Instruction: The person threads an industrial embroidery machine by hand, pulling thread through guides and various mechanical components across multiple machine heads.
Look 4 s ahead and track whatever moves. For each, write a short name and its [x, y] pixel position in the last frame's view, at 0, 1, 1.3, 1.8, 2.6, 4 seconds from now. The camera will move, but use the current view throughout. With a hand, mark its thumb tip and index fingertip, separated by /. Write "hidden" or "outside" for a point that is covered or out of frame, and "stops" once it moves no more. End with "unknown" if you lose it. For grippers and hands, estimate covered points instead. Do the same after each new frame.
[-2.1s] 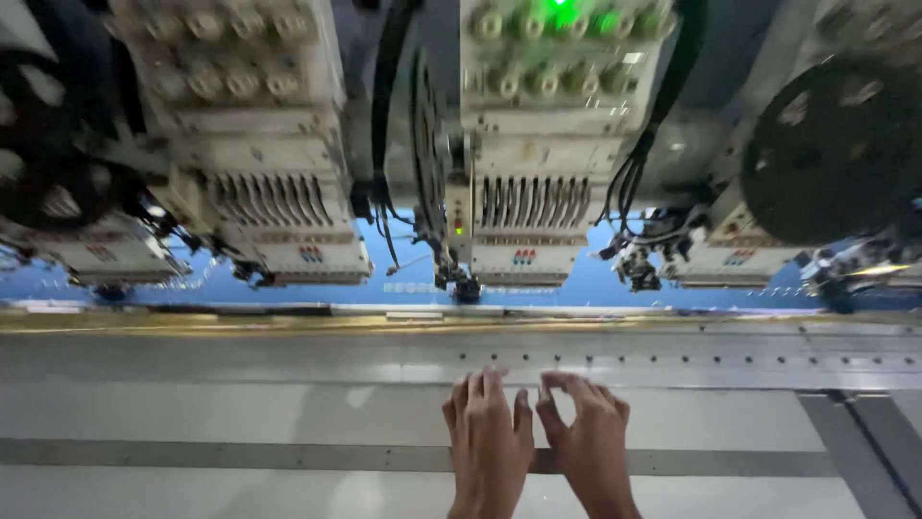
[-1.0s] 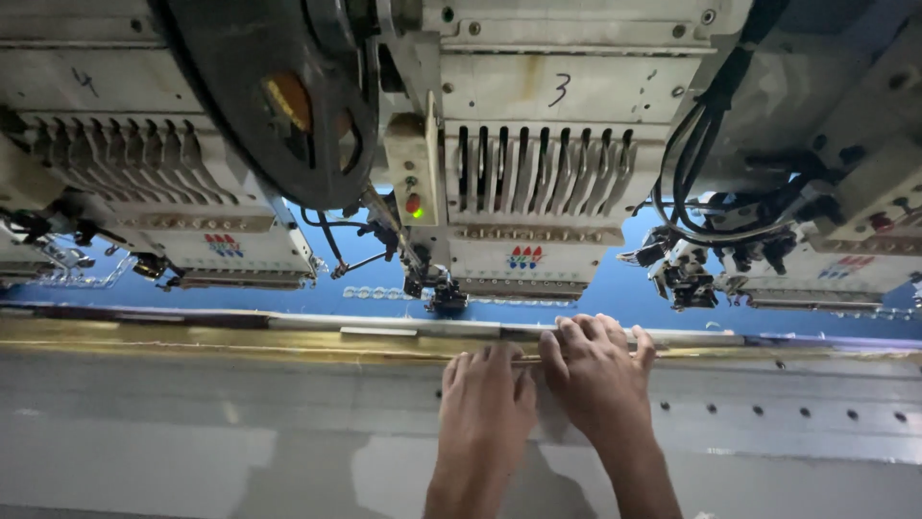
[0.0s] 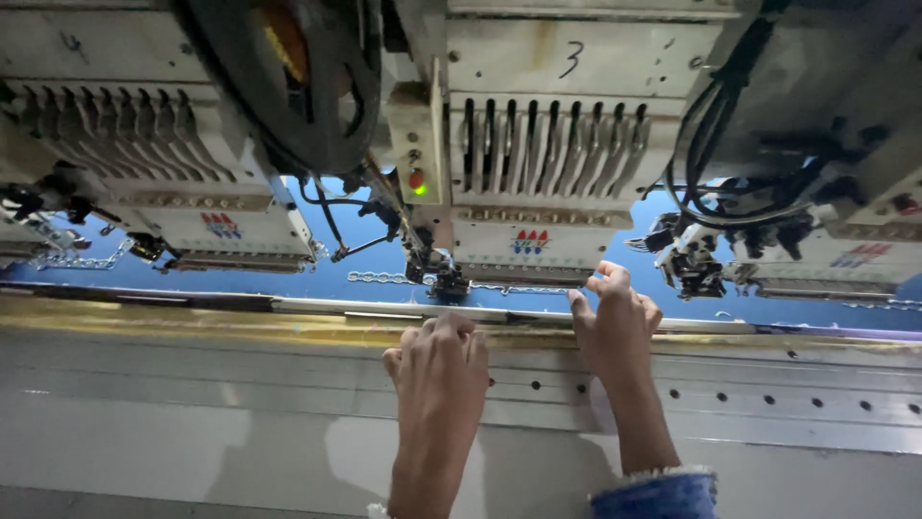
left hand: [480, 333]/[479, 336] [486, 333]/[482, 342] [487, 334]/[486, 343] [513, 339]/[504, 353] [601, 416]/[562, 344] [697, 432]/[673, 384]
right hand: [572, 295]/[593, 279] [565, 306]/[561, 298] [573, 277]/[571, 271] [721, 370]/[699, 369] [706, 371]/[732, 412] [704, 421]/[749, 439]

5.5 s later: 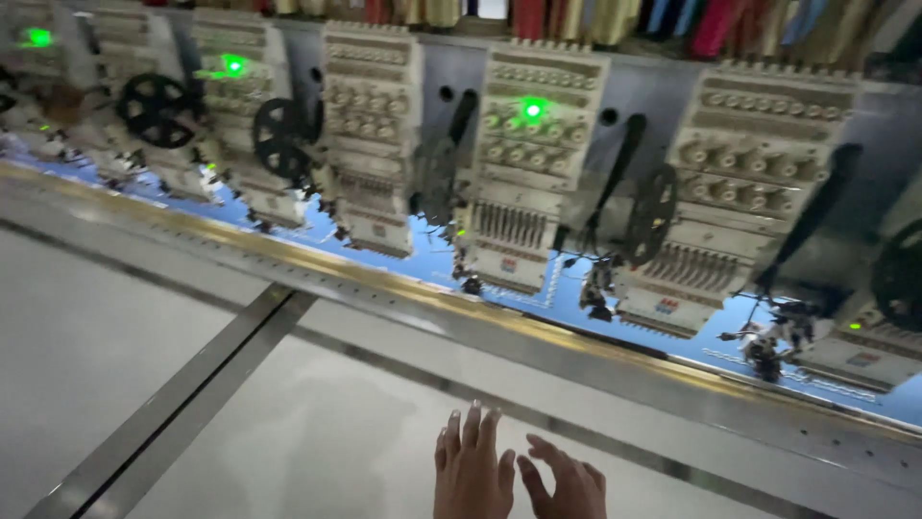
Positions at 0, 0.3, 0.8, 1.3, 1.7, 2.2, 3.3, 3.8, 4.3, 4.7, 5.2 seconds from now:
left hand: [510, 454]/[496, 411] [507, 444]/[495, 404] [368, 387]/[358, 359] [300, 255]/[303, 243] [314, 149]/[330, 164] [306, 176]/[311, 172] outside unknown
right hand: [523, 461]/[530, 436] [528, 450]/[531, 425] [409, 398]/[414, 375] [363, 303]/[369, 294] [368, 270]/[366, 263] [370, 287]/[374, 283] outside unknown

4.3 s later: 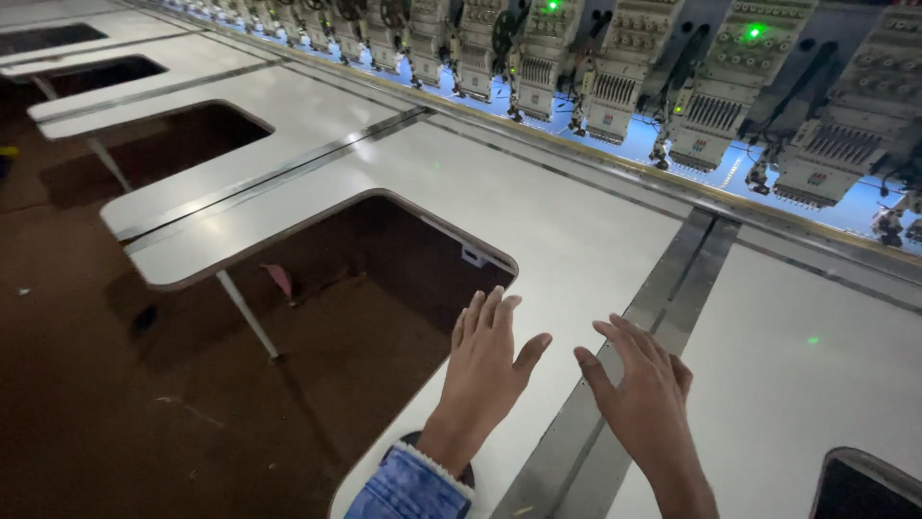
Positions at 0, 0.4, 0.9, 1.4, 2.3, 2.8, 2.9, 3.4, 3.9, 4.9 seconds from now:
left hand: [547, 334]/[516, 299] [511, 271]/[492, 243] [464, 214]/[467, 198] [489, 163]/[497, 155] [674, 98]/[679, 93] [903, 150]/[915, 134] outside outside outside outside
right hand: [581, 356]/[594, 328] [520, 299]/[549, 277] [475, 256]/[514, 251] [492, 182]/[525, 181] [676, 112]/[695, 116] [894, 171]/[910, 166] outside outside outside outside

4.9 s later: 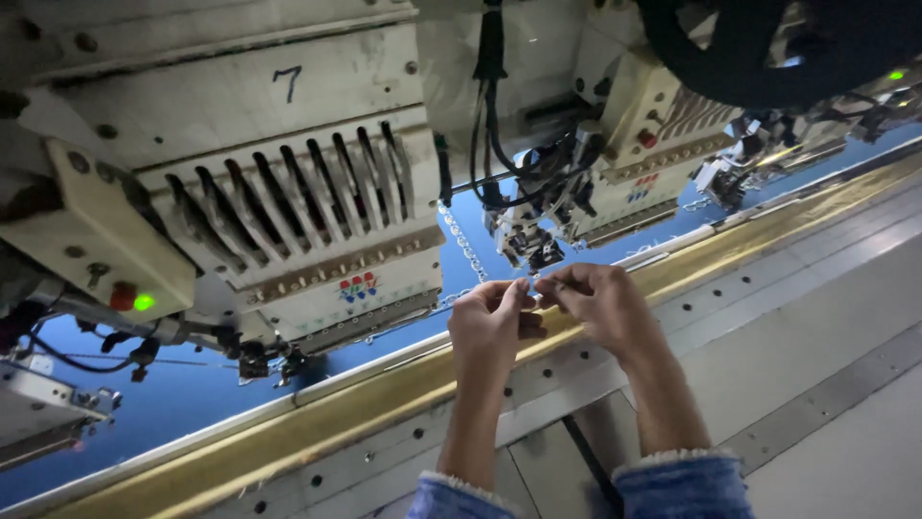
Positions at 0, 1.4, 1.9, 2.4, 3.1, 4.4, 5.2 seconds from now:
thin gold sequin strip: [530, 280] [526, 251] stops
left hand: [528, 282]/[532, 289] [507, 282]/[526, 296] [505, 269]/[524, 284] [508, 270]/[530, 283] [505, 270]/[532, 281] [514, 269]/[535, 276] [523, 273]/[537, 278]
right hand: [549, 288]/[538, 283] [547, 268]/[549, 269] [547, 276]/[552, 267] [549, 275]/[552, 267] [547, 277]/[551, 270] stops

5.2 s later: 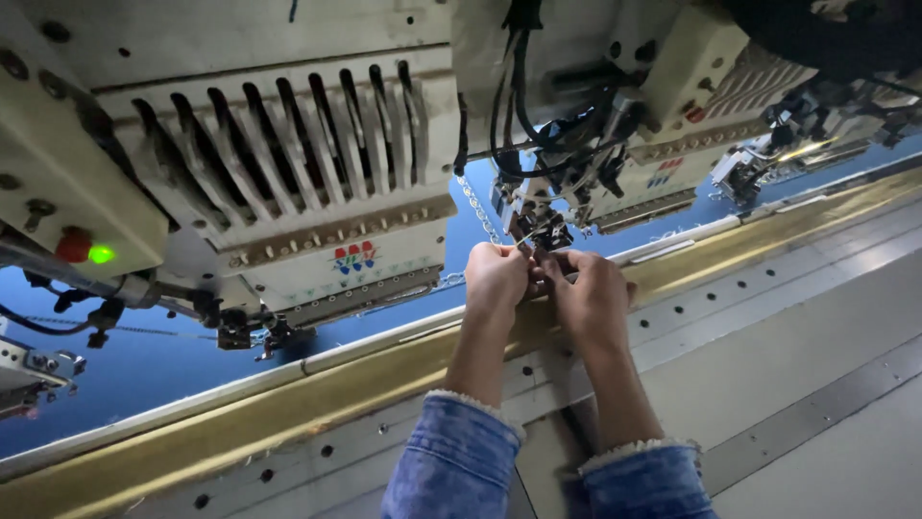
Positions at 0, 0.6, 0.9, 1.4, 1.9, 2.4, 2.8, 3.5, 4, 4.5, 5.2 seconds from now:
left hand: [525, 258]/[538, 265] [527, 259]/[542, 261] [534, 262]/[547, 264] [545, 254]/[553, 264] [527, 252]/[530, 262] [527, 255]/[532, 261] [535, 251]/[536, 262] [534, 254]/[537, 258] [524, 253]/[525, 259] [528, 259]/[539, 263] [539, 254]/[536, 266]
right hand: [545, 259]/[549, 262] [540, 258]/[544, 262] [546, 260]/[546, 260] [570, 266]/[563, 239] [582, 265]/[568, 242] [547, 261]/[548, 264] [545, 260]/[548, 259] [571, 267]/[559, 237] [551, 264]/[552, 262] [547, 263]/[549, 261] [568, 265]/[559, 238]

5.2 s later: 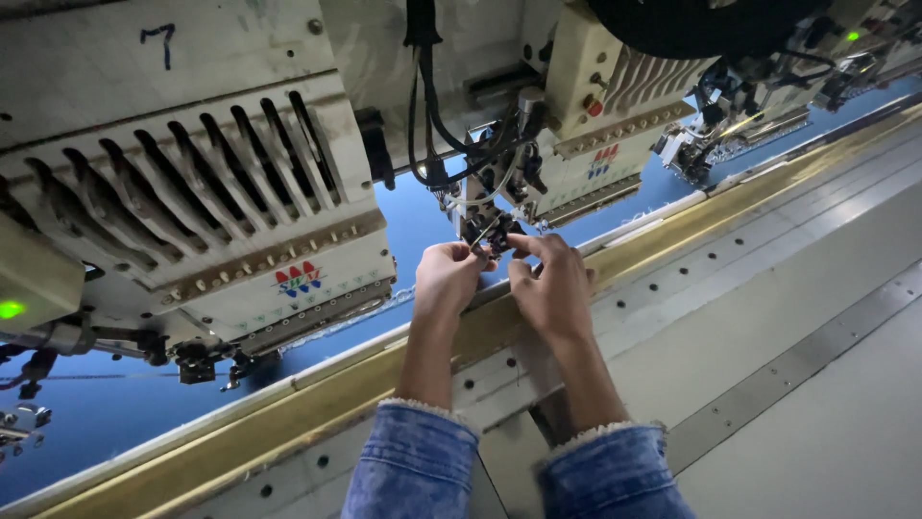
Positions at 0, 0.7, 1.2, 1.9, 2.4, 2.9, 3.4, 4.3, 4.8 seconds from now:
left hand: [492, 254]/[493, 266] [491, 256]/[493, 267] [520, 275]/[503, 241] [528, 276]/[510, 245] [533, 285]/[511, 244] [526, 292]/[510, 247] [538, 261]/[548, 247] [556, 249]/[575, 250] [545, 291]/[527, 224]
right hand: [520, 262]/[510, 237] [526, 257]/[508, 236] [533, 262]/[514, 241] [527, 263]/[509, 240] [537, 270]/[518, 242] [549, 270]/[528, 230] [576, 242]/[552, 229] [615, 86]/[605, 86] [606, 110]/[604, 83]

